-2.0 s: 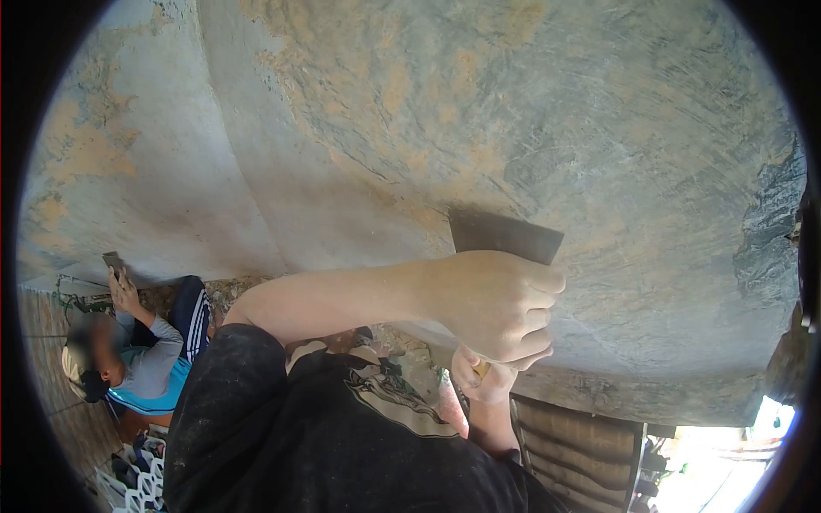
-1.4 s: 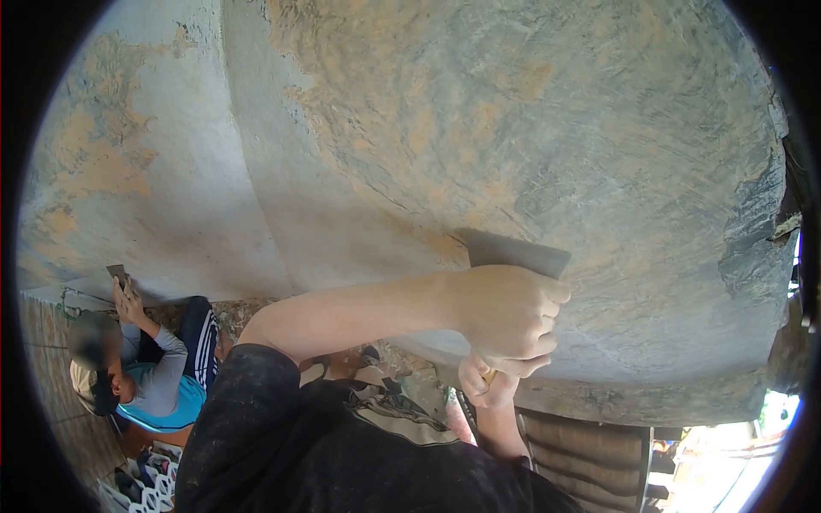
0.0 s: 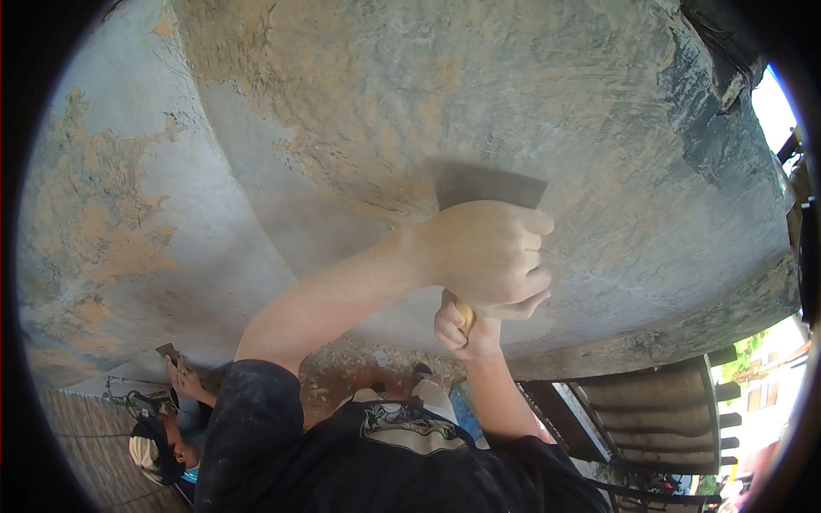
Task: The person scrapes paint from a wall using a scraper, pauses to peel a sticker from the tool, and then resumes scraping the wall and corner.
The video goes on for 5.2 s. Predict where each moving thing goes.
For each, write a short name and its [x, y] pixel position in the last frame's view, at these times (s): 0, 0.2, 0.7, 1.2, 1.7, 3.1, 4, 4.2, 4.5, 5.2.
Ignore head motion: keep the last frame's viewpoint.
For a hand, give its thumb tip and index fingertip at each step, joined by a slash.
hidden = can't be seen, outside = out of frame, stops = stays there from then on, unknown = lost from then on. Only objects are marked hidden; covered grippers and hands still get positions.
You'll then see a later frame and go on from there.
metal paint scraper with wooden handle: [488, 198] [432, 212] [336, 59] [327, 29] [327, 9] [308, 11] [322, 19] outside outside [288, 21]
left hand: [528, 288]/[501, 276] [479, 276]/[452, 267] [436, 167]/[389, 157] [440, 100]/[365, 95] [397, 118]/[350, 94] [349, 134]/[294, 101] [354, 130]/[306, 99] [352, 118]/[297, 90] [343, 107]/[286, 84] outside
right hand: [475, 287]/[453, 314] [444, 287]/[426, 303] [403, 200]/[379, 195] [384, 178]/[353, 174] [342, 174]/[316, 175] [328, 166]/[280, 180] [338, 165]/[292, 207] [329, 159]/[280, 194] [306, 155]/[261, 185] [313, 71]/[273, 59]

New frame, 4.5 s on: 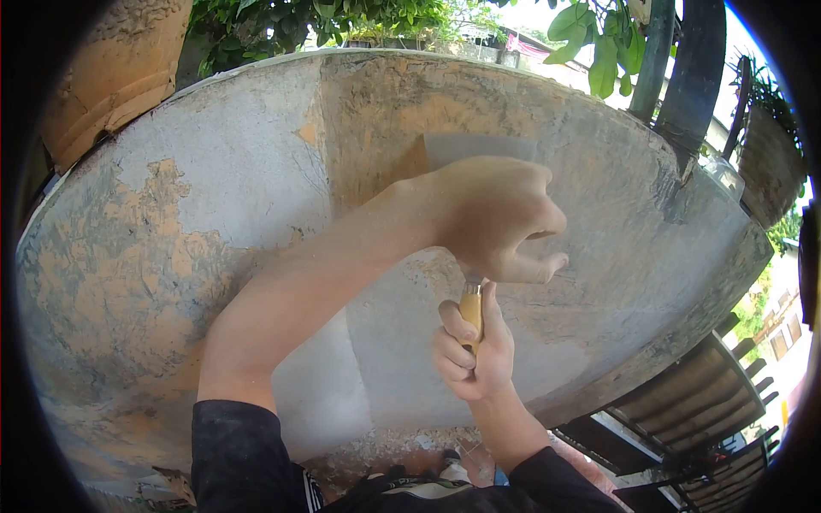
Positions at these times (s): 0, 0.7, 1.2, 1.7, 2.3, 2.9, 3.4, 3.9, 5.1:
metal paint scraper with wooden handle: [478, 154] [497, 186] [484, 234] [486, 231] [485, 426] [567, 344] [528, 333] [572, 386] [444, 398]
left hand: [544, 251]/[500, 232] [579, 194]/[535, 169] [555, 229]/[513, 205] [561, 218]/[521, 195] [435, 407]/[450, 395] [415, 436]/[407, 413] [399, 433]/[394, 420] [401, 444]/[397, 434] [442, 401]/[441, 382]
right hand: [490, 276]/[468, 300] [514, 225]/[489, 212] [502, 258]/[475, 263] [508, 258]/[481, 275] [494, 442]/[481, 445] [515, 372]/[514, 373] [497, 369]/[493, 375] [508, 381]/[498, 397] [479, 430]/[480, 416]

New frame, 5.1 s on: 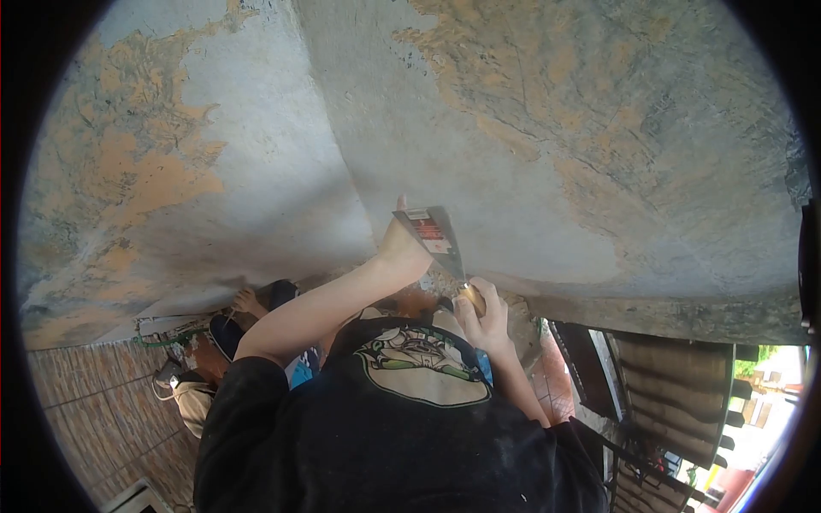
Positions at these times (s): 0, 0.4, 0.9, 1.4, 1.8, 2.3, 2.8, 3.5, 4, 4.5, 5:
metal paint scraper with wooden handle: [436, 244] [483, 229] [419, 248] [395, 278] [421, 269] [409, 257] [436, 228] [512, 91] [504, 65] [506, 36] [488, 67]
left hand: [434, 247]/[441, 222] [471, 262]/[474, 224] [415, 260]/[404, 247] [401, 290]/[393, 281] [433, 257]/[425, 247] [403, 272]/[391, 266] [469, 222]/[471, 210] [566, 155]/[551, 152] [558, 141]/[529, 129] [581, 98]/[542, 93] [565, 134]/[521, 118]
right hand: [462, 300]/[470, 282] [498, 272]/[505, 253] [458, 299]/[444, 279] [396, 297]/[388, 269] [424, 286]/[412, 268] [451, 277]/[445, 250] [474, 287]/[454, 273] [529, 210]/[498, 197] [517, 188]/[483, 225] [523, 164]/[487, 194] [511, 177]/[484, 206]

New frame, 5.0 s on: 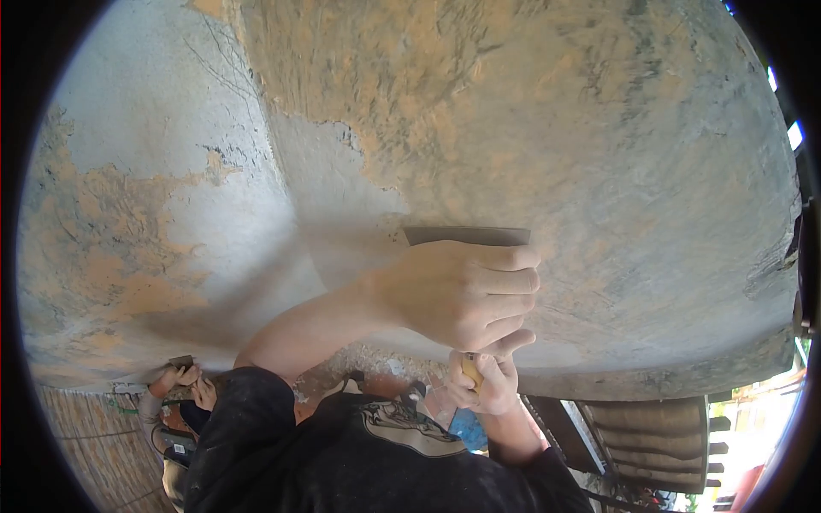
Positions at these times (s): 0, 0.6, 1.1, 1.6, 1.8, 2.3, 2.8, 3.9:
metal paint scraper with wooden handle: [468, 239] [460, 211] [454, 216] [443, 226] [441, 207] [442, 206] [443, 213] [437, 210]
left hand: [533, 325]/[496, 304] [529, 306]/[492, 298] [513, 300]/[488, 291] [520, 306]/[477, 299] [506, 302]/[475, 296] [521, 284]/[479, 287] [516, 296]/[478, 291] [515, 284]/[476, 283]
right hand: [483, 345]/[458, 365] [480, 330]/[466, 367] [484, 334]/[462, 380] [471, 339]/[455, 383] [469, 332]/[452, 377] [467, 330]/[451, 364] [463, 324]/[439, 360] [468, 321]/[445, 356]

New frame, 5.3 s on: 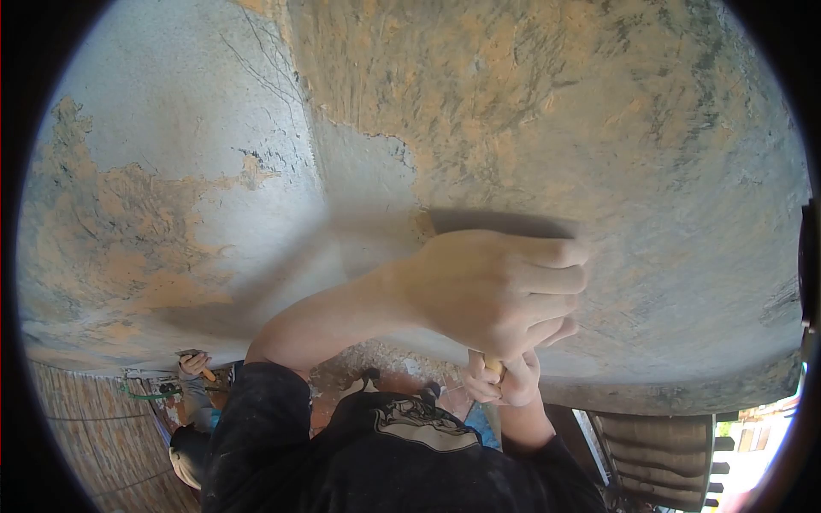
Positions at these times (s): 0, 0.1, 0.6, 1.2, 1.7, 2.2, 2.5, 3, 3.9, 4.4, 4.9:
metal paint scraper with wooden handle: [503, 227] [486, 238] [473, 198] [474, 214] [473, 207] [477, 210] [482, 196] [482, 223] [481, 190] [475, 181] [503, 185]
left hand: [563, 317]/[534, 309] [550, 317]/[519, 308] [548, 297]/[509, 290] [544, 303]/[504, 295] [543, 294]/[503, 290] [549, 298]/[511, 291] [556, 291]/[514, 285] [543, 302]/[515, 292] [567, 286]/[525, 277] [556, 285]/[514, 278] [557, 298]/[527, 291]
right hand: [513, 339]/[486, 374] [503, 338]/[477, 370] [491, 335]/[466, 368] [491, 333]/[471, 372] [486, 331]/[465, 370] [485, 334]/[461, 364] [486, 321]/[467, 371] [489, 330]/[472, 379] [500, 321]/[471, 365] [491, 330]/[461, 370] [499, 327]/[467, 370]

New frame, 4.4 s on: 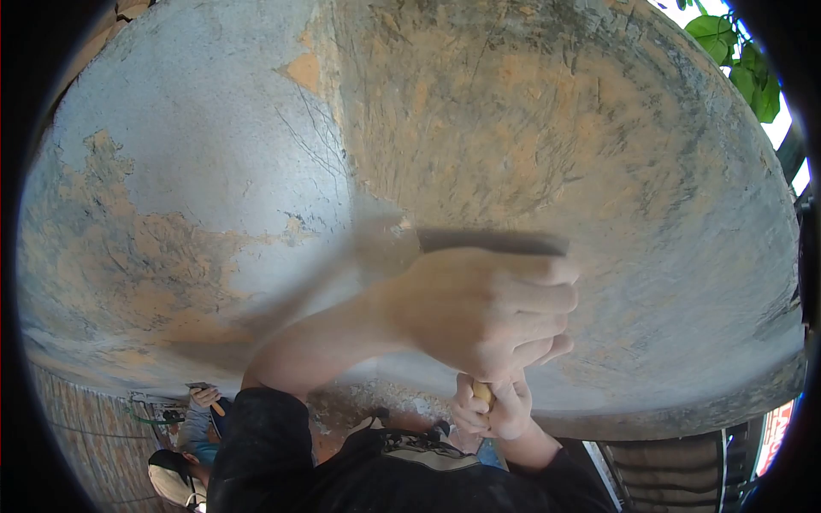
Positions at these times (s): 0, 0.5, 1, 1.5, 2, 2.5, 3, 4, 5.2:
metal paint scraper with wooden handle: [493, 244] [516, 244] [510, 259] [505, 265] [478, 240] [467, 259] [469, 216] [429, 212] [439, 258]
left hand: [562, 332]/[527, 327] [563, 342]/[538, 337] [566, 344]/[539, 339] [556, 355]/[527, 350] [546, 328]/[510, 327] [538, 323]/[505, 322] [548, 306]/[510, 310] [516, 290]/[478, 298] [502, 329]/[468, 332]
right hand: [507, 371]/[480, 406] [513, 368]/[484, 407] [521, 378]/[482, 396] [507, 384]/[472, 402] [503, 361]/[474, 406] [496, 363]/[472, 400] [495, 355]/[465, 396] [471, 351]/[458, 392] [459, 369]/[444, 405]

